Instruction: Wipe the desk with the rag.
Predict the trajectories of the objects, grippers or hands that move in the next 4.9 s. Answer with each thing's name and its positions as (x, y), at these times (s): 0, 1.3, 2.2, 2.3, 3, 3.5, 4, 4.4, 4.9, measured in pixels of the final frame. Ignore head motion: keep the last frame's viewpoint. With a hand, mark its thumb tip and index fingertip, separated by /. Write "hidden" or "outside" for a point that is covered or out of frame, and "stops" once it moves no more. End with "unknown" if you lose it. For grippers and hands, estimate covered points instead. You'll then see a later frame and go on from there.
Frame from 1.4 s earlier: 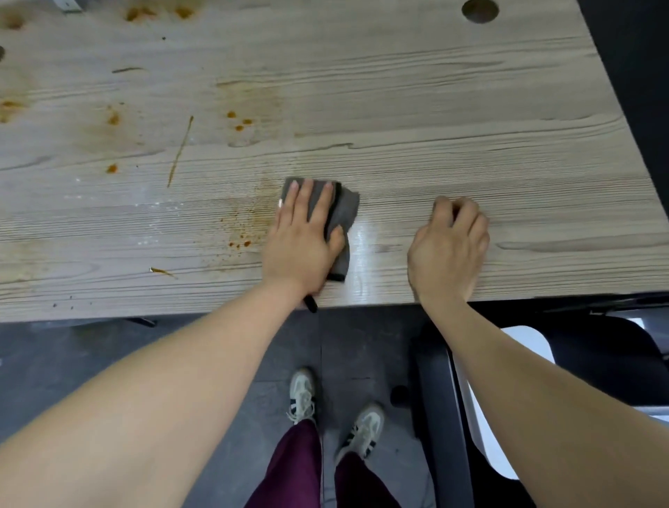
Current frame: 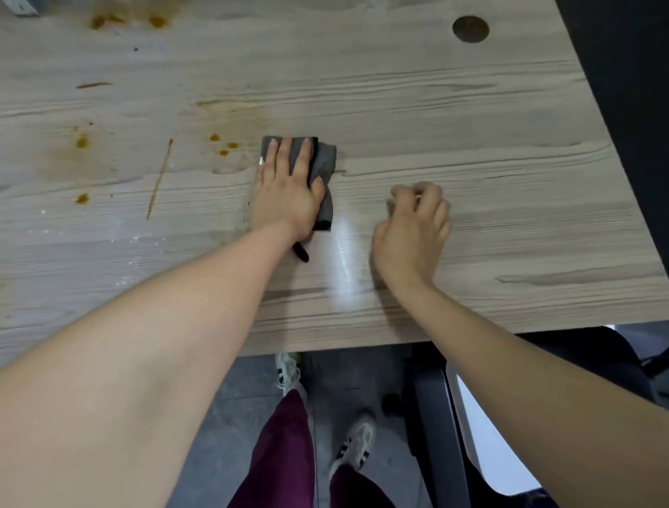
gray rag: (299, 181) (290, 147) (291, 151) (293, 153) (285, 90) (289, 61) (304, 47) (292, 24) (309, 7)
left hand: (313, 172)/(301, 134) (306, 142)/(298, 102) (310, 147)/(303, 103) (310, 153)/(309, 110) (299, 85)/(297, 47) (306, 52)/(296, 17) (320, 41)/(310, 7) (326, 43)/(299, 4) (302, 4)/outside
right hand: (397, 224)/(397, 194) (357, 168)/(364, 151) (356, 172)/(363, 152) (356, 170)/(363, 152) (342, 96)/(344, 87) (348, 38)/(353, 29) (347, 38)/(354, 34) (350, 35)/(354, 31) (368, 41)/(361, 30)

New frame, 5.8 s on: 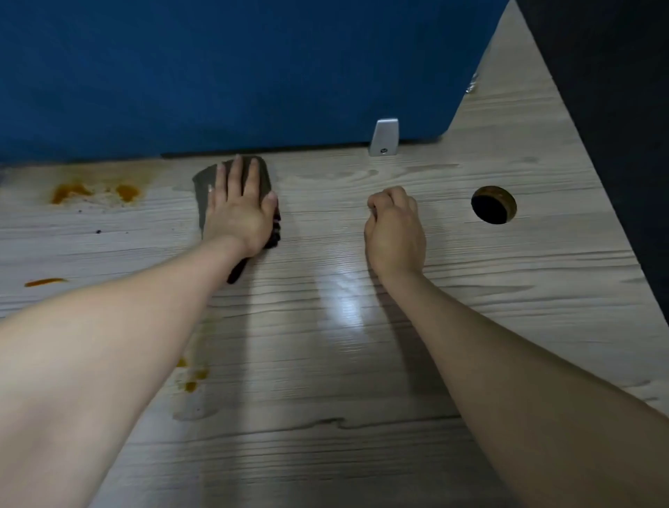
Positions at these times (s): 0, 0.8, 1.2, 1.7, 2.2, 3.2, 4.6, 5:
gray rag: (236, 204) (246, 215) (219, 221) (229, 234) (247, 246) (247, 260) (226, 187) (176, 189)
left hand: (271, 189)/(251, 158) (276, 205)/(273, 168) (250, 211)/(239, 174) (263, 224)/(252, 184) (285, 237)/(273, 196) (282, 252)/(272, 210) (102, 232)/(121, 208) (102, 234)/(122, 209)
right hand: (382, 215)/(372, 199) (320, 204)/(330, 180) (305, 211)/(323, 188) (304, 209)/(322, 190) (309, 205)/(320, 186) (353, 249)/(338, 225) (209, 177)/(230, 153) (149, 184)/(176, 157)

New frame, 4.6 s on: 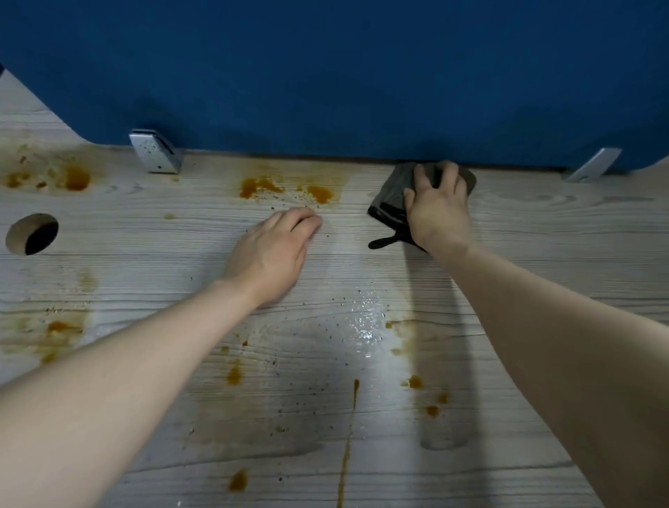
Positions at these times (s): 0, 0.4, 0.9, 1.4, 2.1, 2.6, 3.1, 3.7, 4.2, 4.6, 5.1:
gray rag: (416, 199) (370, 196) (380, 196) (404, 195) (360, 194) (360, 194) (362, 189) (329, 191) (351, 187) (376, 190) (368, 193)
left hand: (307, 234)/(319, 211) (309, 236)/(323, 211) (306, 237)/(321, 211) (307, 237)/(322, 209) (307, 232)/(321, 206) (236, 225)/(221, 197) stops
right hand: (409, 187)/(423, 165) (351, 188)/(370, 163) (369, 198)/(380, 165) (394, 203)/(399, 163) (348, 191)/(355, 158) (343, 191)/(356, 160) (344, 185)/(358, 158) (311, 191)/(323, 161) (335, 185)/(353, 160) (363, 187)/(378, 160) (355, 191)/(370, 163)

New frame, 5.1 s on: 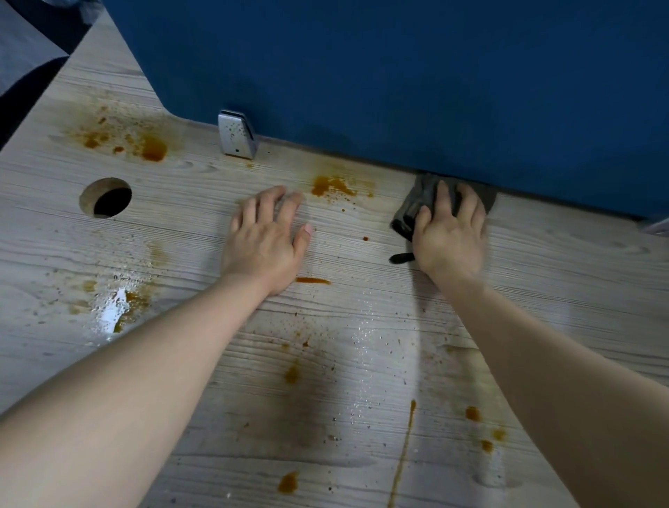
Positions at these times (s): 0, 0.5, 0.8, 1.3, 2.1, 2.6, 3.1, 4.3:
gray rag: (439, 209) (432, 209) (404, 201) (405, 203) (381, 197) (405, 201) (405, 204) (367, 191)
left hand: (308, 221)/(297, 189) (308, 221)/(295, 188) (307, 222)/(296, 189) (308, 222)/(295, 190) (270, 208)/(272, 176) stops
right hand: (427, 206)/(446, 180) (422, 207)/(437, 179) (387, 197)/(403, 169) (388, 199)/(405, 170) (362, 191)/(381, 163) (385, 193)/(411, 169) (390, 201)/(413, 176) (350, 184)/(371, 160)

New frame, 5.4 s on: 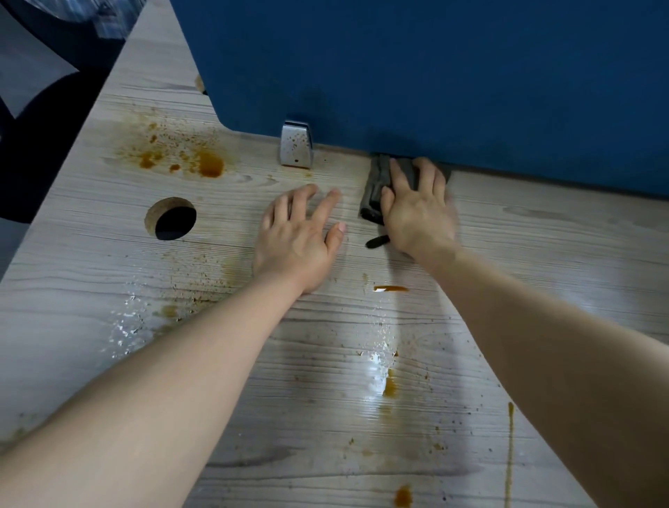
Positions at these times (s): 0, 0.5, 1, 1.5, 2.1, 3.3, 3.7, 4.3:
gray rag: (401, 192) (395, 191) (405, 190) (401, 191) (398, 189) (345, 183) (336, 187) (405, 188)
left hand: (340, 218)/(332, 183) (339, 218)/(333, 184) (316, 203)/(305, 170) (285, 206)/(268, 169) stops
right hand: (390, 184)/(399, 155) (379, 187)/(388, 158) (390, 184)/(407, 158) (386, 185)/(405, 158) (381, 185)/(402, 159) (335, 180)/(332, 146) (327, 193)/(323, 155) (392, 189)/(409, 162)

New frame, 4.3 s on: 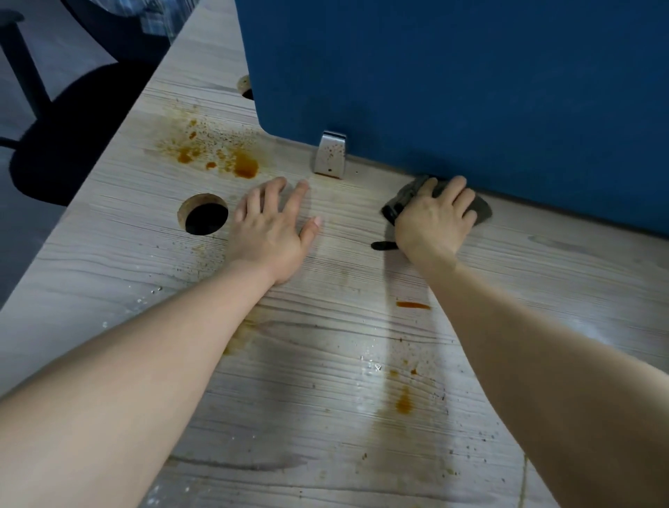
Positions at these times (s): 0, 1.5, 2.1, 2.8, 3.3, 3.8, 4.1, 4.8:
gray rag: (433, 207) (384, 202) (332, 171) (337, 168) (326, 174) (333, 187) (348, 207) (351, 202)
right hand: (421, 207)/(439, 182) (386, 194)/(385, 182) (334, 165)/(324, 141) (338, 155)/(325, 124) (319, 167)/(317, 151) (326, 191)/(317, 181) (346, 192)/(332, 183) (357, 184)/(359, 166)

